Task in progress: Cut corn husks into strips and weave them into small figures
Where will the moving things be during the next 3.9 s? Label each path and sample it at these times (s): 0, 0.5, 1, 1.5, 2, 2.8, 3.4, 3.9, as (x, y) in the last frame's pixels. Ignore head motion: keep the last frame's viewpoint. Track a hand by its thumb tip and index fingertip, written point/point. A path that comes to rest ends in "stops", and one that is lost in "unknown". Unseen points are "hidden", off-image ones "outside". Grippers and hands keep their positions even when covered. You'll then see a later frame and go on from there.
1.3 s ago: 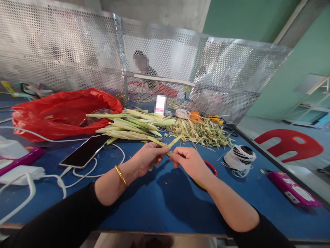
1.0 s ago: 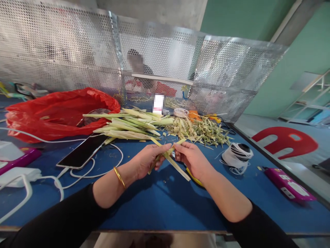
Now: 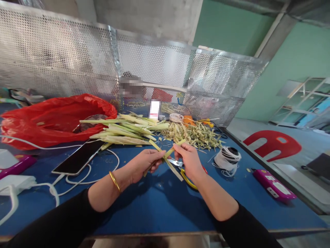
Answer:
woven corn husk strips: (165, 156) (169, 152) (169, 158) (169, 160) (164, 148) (169, 152) (164, 144) (166, 143)
left hand: (170, 152)/(161, 164) (177, 148)/(167, 157) (175, 157)/(165, 165) (174, 155)/(170, 163) (166, 144)/(167, 151) (173, 150)/(174, 155) (164, 141)/(168, 145) (169, 145)/(171, 145)
right hand: (172, 145)/(176, 156) (166, 140)/(172, 148) (166, 139)/(170, 147) (169, 137)/(168, 143) (170, 146)/(167, 143) (171, 142)/(173, 147) (172, 142)/(172, 145) (163, 149)/(164, 158)

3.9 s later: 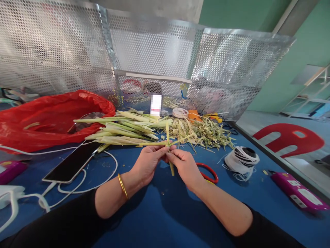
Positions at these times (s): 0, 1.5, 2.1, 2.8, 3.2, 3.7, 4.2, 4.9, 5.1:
woven corn husk strips: (169, 145) (165, 144) (162, 150) (175, 167) (175, 169) (169, 158) (173, 166) (173, 165) (167, 151)
left hand: (173, 149)/(174, 148) (166, 143)/(168, 147) (171, 149)/(167, 154) (180, 168)/(174, 176) (183, 167)/(176, 177) (175, 152)/(173, 160) (180, 161)/(177, 171) (183, 169)/(181, 178) (170, 145)/(173, 156)
right hand: (166, 153)/(167, 163) (174, 148)/(174, 151) (168, 156)/(170, 162) (173, 148)/(175, 155) (174, 146)/(173, 153) (172, 152)/(176, 160) (174, 154)/(173, 163) (172, 151)/(172, 157) (188, 137)/(183, 141)

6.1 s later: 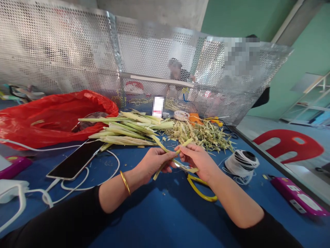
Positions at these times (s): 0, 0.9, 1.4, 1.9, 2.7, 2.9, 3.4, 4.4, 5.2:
woven corn husk strips: (172, 156) (165, 141) (170, 147) (171, 150) (168, 150) (166, 149) (172, 155) (175, 169) (168, 149)
left hand: (179, 153)/(178, 160) (170, 142)/(170, 142) (174, 151)/(172, 147) (174, 150)/(174, 148) (174, 150)/(172, 152) (173, 148)/(171, 151) (177, 155)/(176, 156) (181, 164)/(176, 176) (168, 141)/(174, 151)
right hand: (180, 147)/(177, 150) (177, 147)/(175, 151) (168, 160)/(171, 172) (167, 162)/(168, 172) (176, 150)/(173, 156) (171, 161)/(167, 163) (179, 146)/(176, 148) (174, 154)/(175, 160) (195, 137)/(193, 141)

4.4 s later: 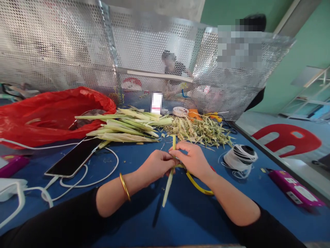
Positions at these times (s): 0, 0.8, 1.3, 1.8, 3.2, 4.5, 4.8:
woven corn husk strips: (174, 164) (167, 145) (174, 158) (167, 139) (172, 156) (165, 145) (169, 148)
left hand: (180, 159)/(174, 171) (166, 137)/(172, 147) (181, 158)/(179, 163) (168, 151)/(173, 138) (177, 158)/(179, 162) (173, 147)/(171, 145) (175, 150)/(173, 145)
right hand: (172, 150)/(174, 156) (193, 132)/(192, 137) (178, 142)/(178, 149) (171, 146)/(171, 150) (175, 149)/(175, 144) (167, 157)/(162, 156) (171, 155)/(167, 157)

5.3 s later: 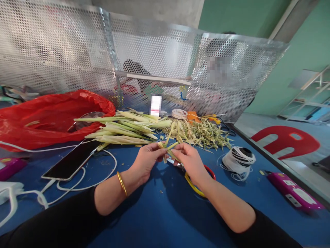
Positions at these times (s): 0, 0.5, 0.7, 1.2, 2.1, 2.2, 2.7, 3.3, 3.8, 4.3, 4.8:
woven corn husk strips: (167, 149) (166, 150) (170, 153) (173, 152) (169, 150) (169, 150) (169, 152) (173, 161) (177, 166) (176, 169) (173, 162)
left hand: (171, 150)/(171, 147) (170, 156)/(172, 154) (171, 159)/(177, 157) (176, 155)/(174, 152) (170, 152)/(169, 151) (169, 151)/(168, 150) (171, 153)/(170, 152) (170, 164)/(175, 164) (181, 163)/(178, 171) (186, 172)/(180, 179) (178, 161)/(177, 167)

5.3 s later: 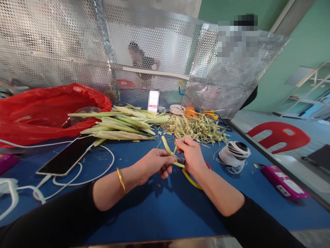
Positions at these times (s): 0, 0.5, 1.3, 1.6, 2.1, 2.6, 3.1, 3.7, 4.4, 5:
woven corn husk strips: (172, 156) (164, 140) (159, 140) (159, 140) (163, 144) (162, 144) (164, 144) (170, 153) (172, 164) (166, 147)
left hand: (180, 158)/(174, 166) (171, 144)/(173, 144) (166, 140)/(167, 146) (163, 137)/(162, 141) (170, 148)/(165, 151) (166, 142)/(163, 145) (166, 138)/(163, 147) (175, 154)/(172, 159) (177, 161)/(174, 171) (169, 141)/(172, 148)
right hand: (176, 139)/(177, 145) (162, 151)/(163, 159) (161, 158)/(163, 167) (162, 155)/(163, 165) (168, 151)/(170, 159) (169, 153)/(174, 161) (168, 143)/(169, 153) (172, 145)/(173, 150) (169, 149)/(171, 153) (185, 134)/(181, 134)

